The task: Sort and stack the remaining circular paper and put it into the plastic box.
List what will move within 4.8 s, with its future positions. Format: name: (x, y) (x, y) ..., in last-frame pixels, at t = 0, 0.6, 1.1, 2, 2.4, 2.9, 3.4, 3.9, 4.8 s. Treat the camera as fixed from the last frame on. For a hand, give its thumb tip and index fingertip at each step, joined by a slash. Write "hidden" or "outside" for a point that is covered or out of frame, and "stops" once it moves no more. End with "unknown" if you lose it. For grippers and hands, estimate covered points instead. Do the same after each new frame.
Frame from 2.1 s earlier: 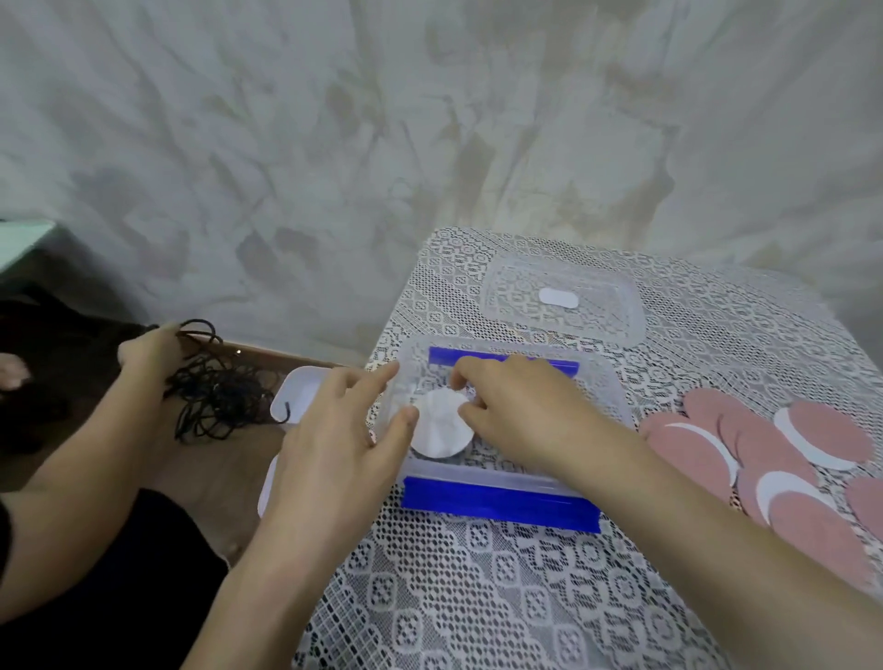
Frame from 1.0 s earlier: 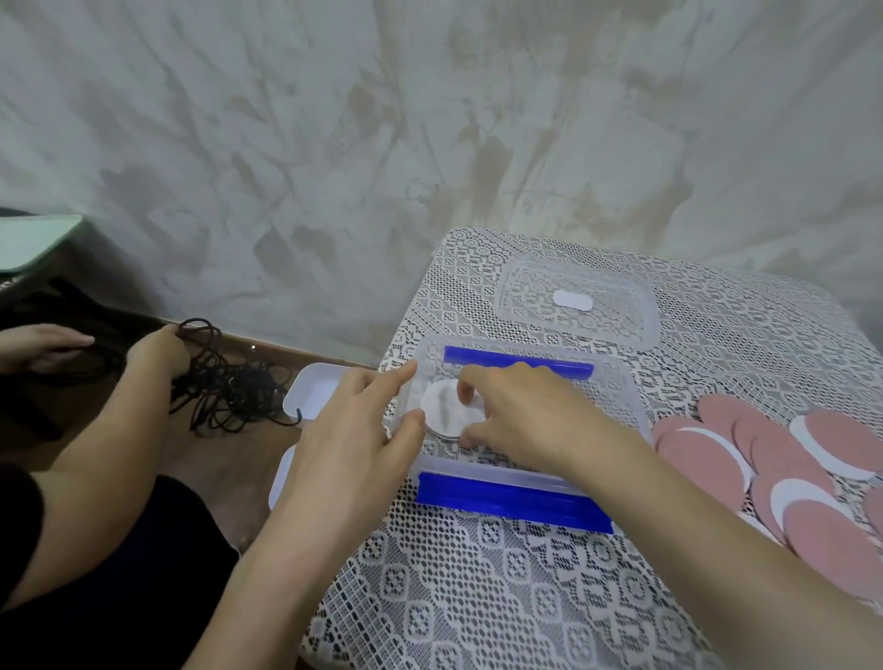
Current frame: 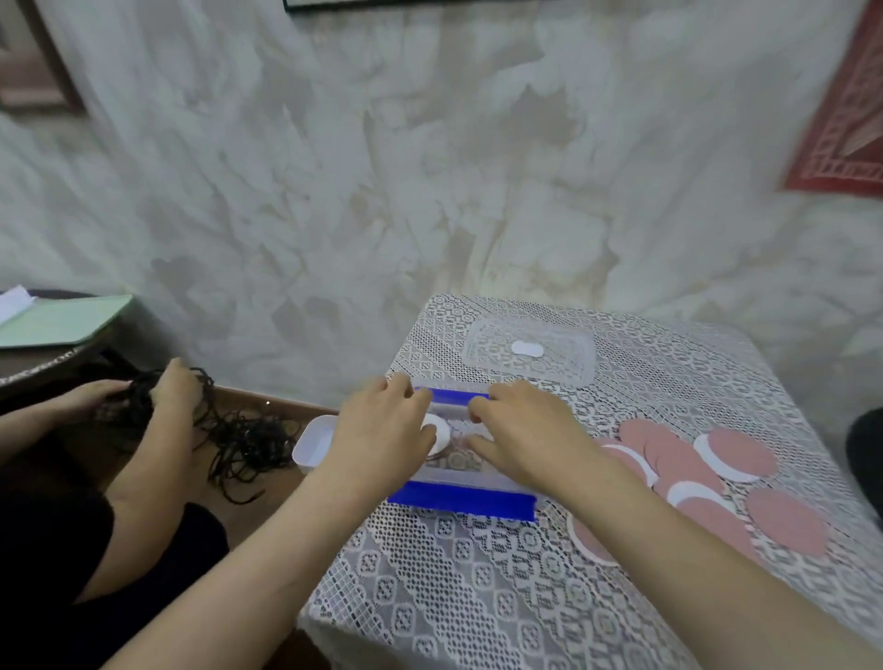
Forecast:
pink paper circle: hidden hidden hidden (626, 557) (609, 549) (642, 550) (631, 532) (610, 527) (597, 527)
white paper circle: hidden (650, 541) (650, 541) (650, 541) (651, 536) (680, 534) (657, 544) (639, 538) (626, 537)
pink paper circle: hidden (723, 627) (723, 627) (723, 627) (723, 627) (723, 627) (723, 627) (723, 627) (688, 525)
left hand: (426, 429)/(416, 407) (641, 480)/(627, 461) (667, 528)/(658, 504) (617, 542)/(601, 557) (605, 532)/(597, 543) (626, 524)/(650, 537) (665, 548)/(668, 528) (640, 538)/(650, 525) (628, 538)/(635, 524)
right hand: (461, 430)/(471, 407) (692, 488)/(692, 471) (702, 530)/(711, 479) (655, 538)/(652, 512) (652, 529)/(676, 520) (708, 524)/(703, 537) (678, 529)/(687, 546) (703, 573)/(697, 557) (700, 507)/(711, 514)

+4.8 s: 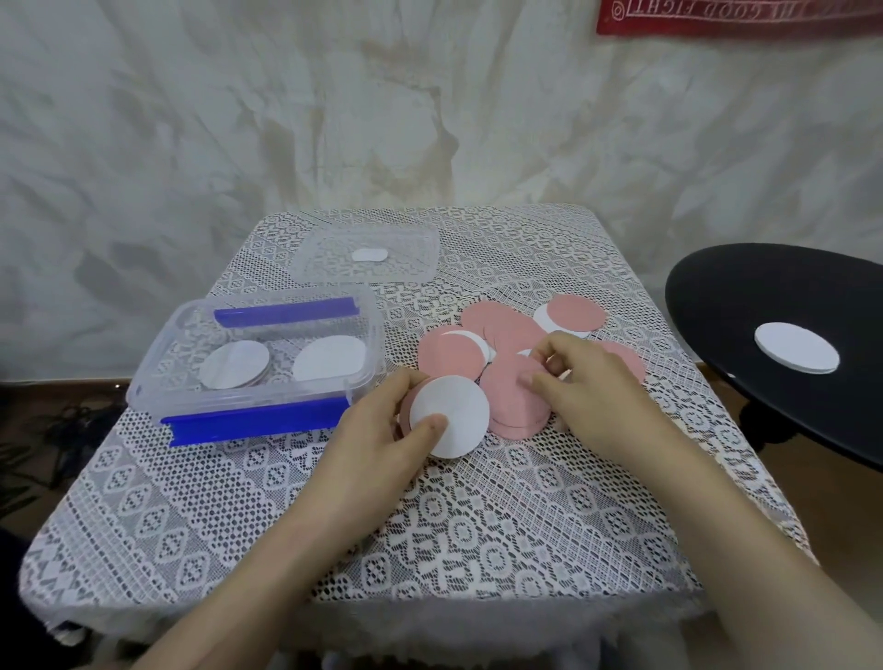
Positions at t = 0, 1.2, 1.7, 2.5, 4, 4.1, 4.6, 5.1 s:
pink paper circle: (516, 391) (443, 422) (441, 424) (442, 426) (253, 364) (235, 350) (243, 370) (232, 368)
left hand: (442, 415)/(445, 398) (442, 422)/(447, 382) (435, 424)/(448, 400) (443, 433)/(453, 414) (211, 370)/(210, 344) (170, 367)/(166, 338) (148, 361)/(143, 317) (149, 368)/(144, 319)
right hand: (521, 368)/(530, 373) (465, 411)/(462, 404) (465, 418)/(471, 415) (458, 424)/(471, 424) (272, 342)/(270, 339) (251, 330)/(248, 328) (250, 339)/(256, 327) (235, 395)/(245, 353)

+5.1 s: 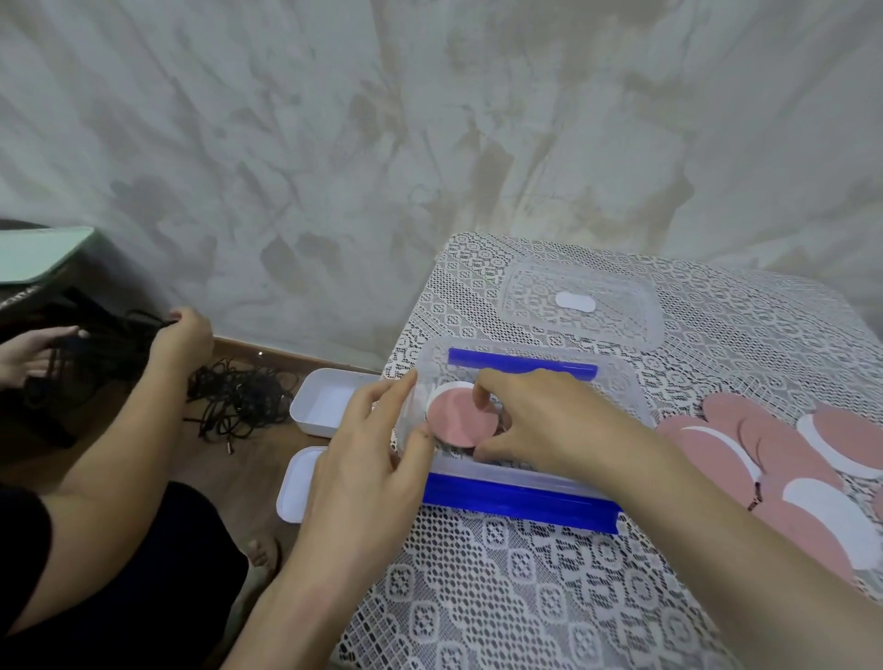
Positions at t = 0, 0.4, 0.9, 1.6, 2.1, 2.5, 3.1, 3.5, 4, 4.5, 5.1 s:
pink paper circle: (806, 536) (806, 536) (806, 536) (806, 536) (806, 536) (808, 547) (785, 576) (779, 575) (765, 566) (754, 561) hidden
pink paper circle: (712, 463) (712, 463) (712, 463) (712, 463) (712, 463) (712, 463) (712, 463) (718, 466) (803, 509) (798, 546) (744, 552)
pink paper circle: hidden hidden hidden hidden hidden hidden hidden hidden (798, 490) (798, 490) (758, 481)
left hand: (421, 420)/(415, 362) (418, 422)/(414, 367) (431, 395)/(426, 365) (721, 396)/(678, 373) (771, 530)/(765, 513) (742, 536)/(725, 498) (776, 542)/(757, 549) (765, 545)/(763, 564) (754, 536)/(744, 558) (737, 521)/(789, 545) (723, 529)/(742, 533)
right hand: (472, 454)/(481, 406) (471, 429)/(472, 398) (474, 407)/(484, 383) (809, 426)/(795, 396) (836, 549)/(823, 497) (817, 537)/(851, 530) (788, 488)/(784, 510) (715, 487)/(729, 438) (807, 499)/(831, 509) (800, 528)/(800, 533) (737, 497)/(751, 449)

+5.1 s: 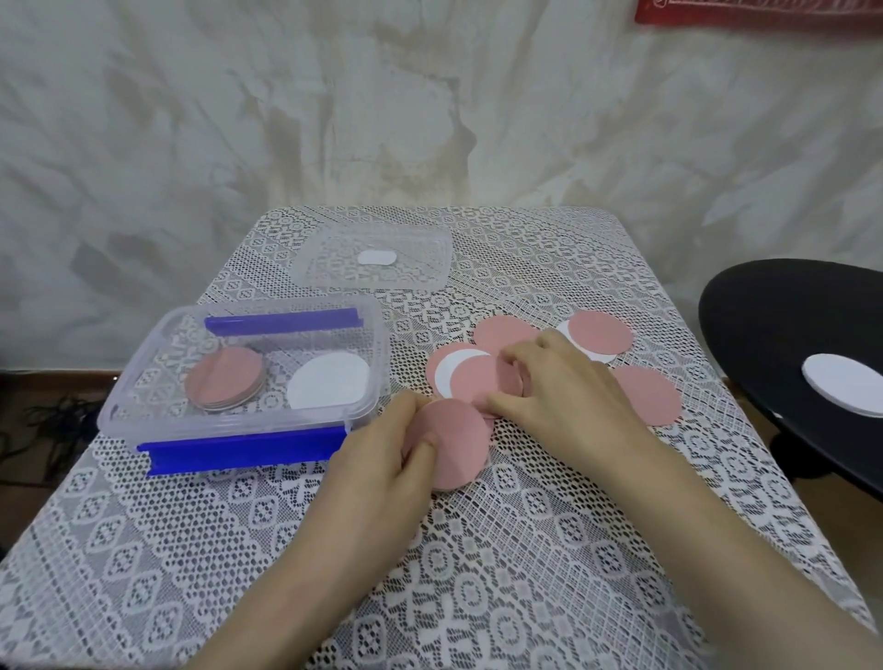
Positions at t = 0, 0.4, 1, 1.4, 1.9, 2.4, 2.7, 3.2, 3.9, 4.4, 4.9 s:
pink paper circle: (484, 381) (501, 382) (425, 478) (396, 489) (394, 487) (327, 455) (230, 403) (201, 360) (219, 375) stops
left hand: (432, 428)/(445, 427) (415, 432)/(439, 436) (412, 471)/(426, 456) (397, 485)/(405, 465) (384, 488)/(389, 487) (325, 458)/(326, 447) (224, 401)/(233, 383) (143, 363)/(142, 323) (162, 366)/(127, 304) (163, 371)/(130, 308) (160, 370)/(133, 309)
right hand: (470, 400)/(498, 358) (514, 372)/(523, 388) (437, 484)/(448, 487) (421, 492)/(419, 493) (409, 498)/(423, 526) (368, 455)/(345, 445) (274, 395)/(249, 381) (229, 340)/(217, 339) (237, 362)/(241, 366) (222, 394)/(231, 358) (226, 388)/(233, 360)

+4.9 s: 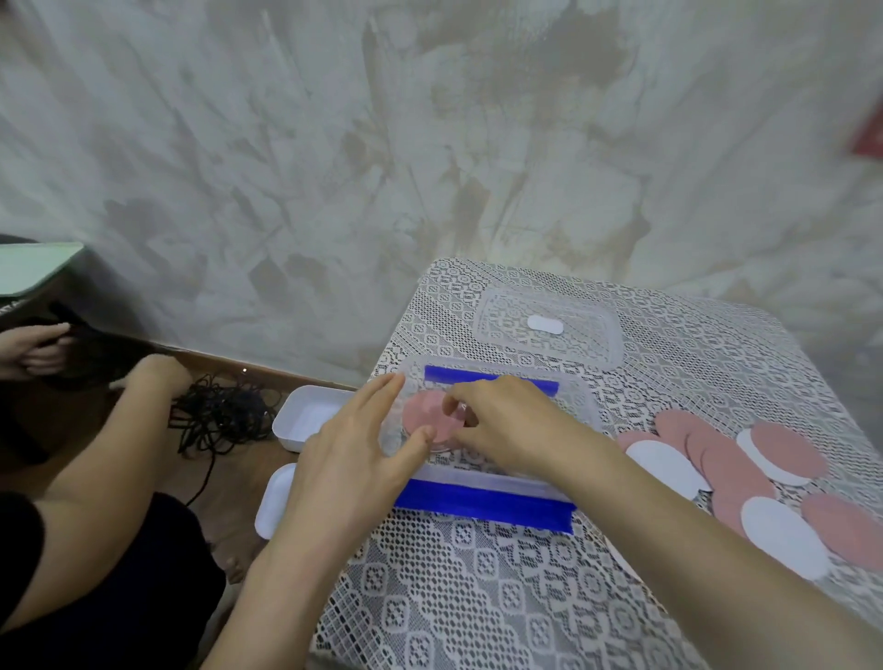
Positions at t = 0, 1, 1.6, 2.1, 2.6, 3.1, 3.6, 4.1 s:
white paper circle: (664, 467) (664, 467) (664, 467) (664, 467) (670, 489) (677, 494) (701, 565) (667, 577)
pink paper circle: hidden hidden hidden hidden (690, 477) (690, 477) (690, 477) (666, 476)
left hand: (428, 419)/(402, 359) (510, 414)/(493, 397) (650, 420)/(633, 395) (716, 513)/(695, 487) (682, 538)/(687, 523) (671, 566)/(667, 536) (717, 573)/(689, 555) (667, 550)/(653, 565)
right hand: (445, 435)/(445, 408) (560, 434)/(534, 435) (680, 431)/(676, 414) (746, 493)/(736, 478) (697, 503)/(689, 465) (697, 490)/(722, 490) (705, 538)/(702, 550) (666, 483)/(676, 462)

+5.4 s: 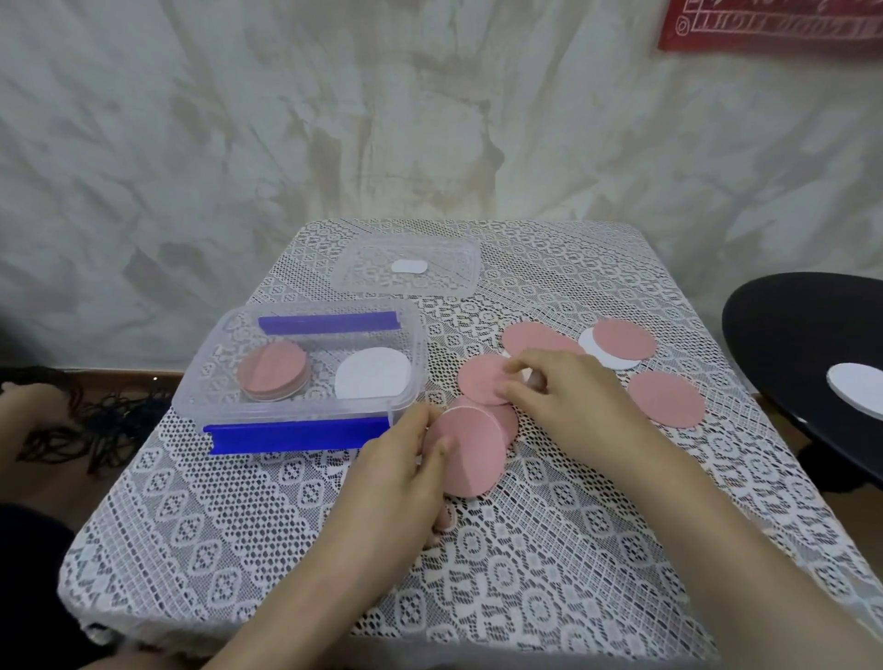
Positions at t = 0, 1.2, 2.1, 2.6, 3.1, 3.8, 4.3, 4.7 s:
pink paper circle: (466, 450) (443, 489) hidden hidden hidden hidden hidden hidden
pink paper circle: (486, 377) (475, 454) (415, 464) (346, 422) (265, 352) (257, 365) stops
left hand: (447, 435)/(457, 443) (445, 439)/(468, 442) (400, 465)/(407, 459) (337, 423)/(342, 406) (224, 374)/(210, 332) (216, 380)/(193, 324) (218, 380)/(195, 325) (214, 360)/(203, 326)
right hand: (494, 378)/(501, 372) (487, 439)/(475, 431) (435, 471)/(438, 478) (386, 408)/(380, 412) (292, 332)/(292, 337) (265, 361)/(275, 358) (270, 384)/(282, 352) (258, 380)/(280, 347)

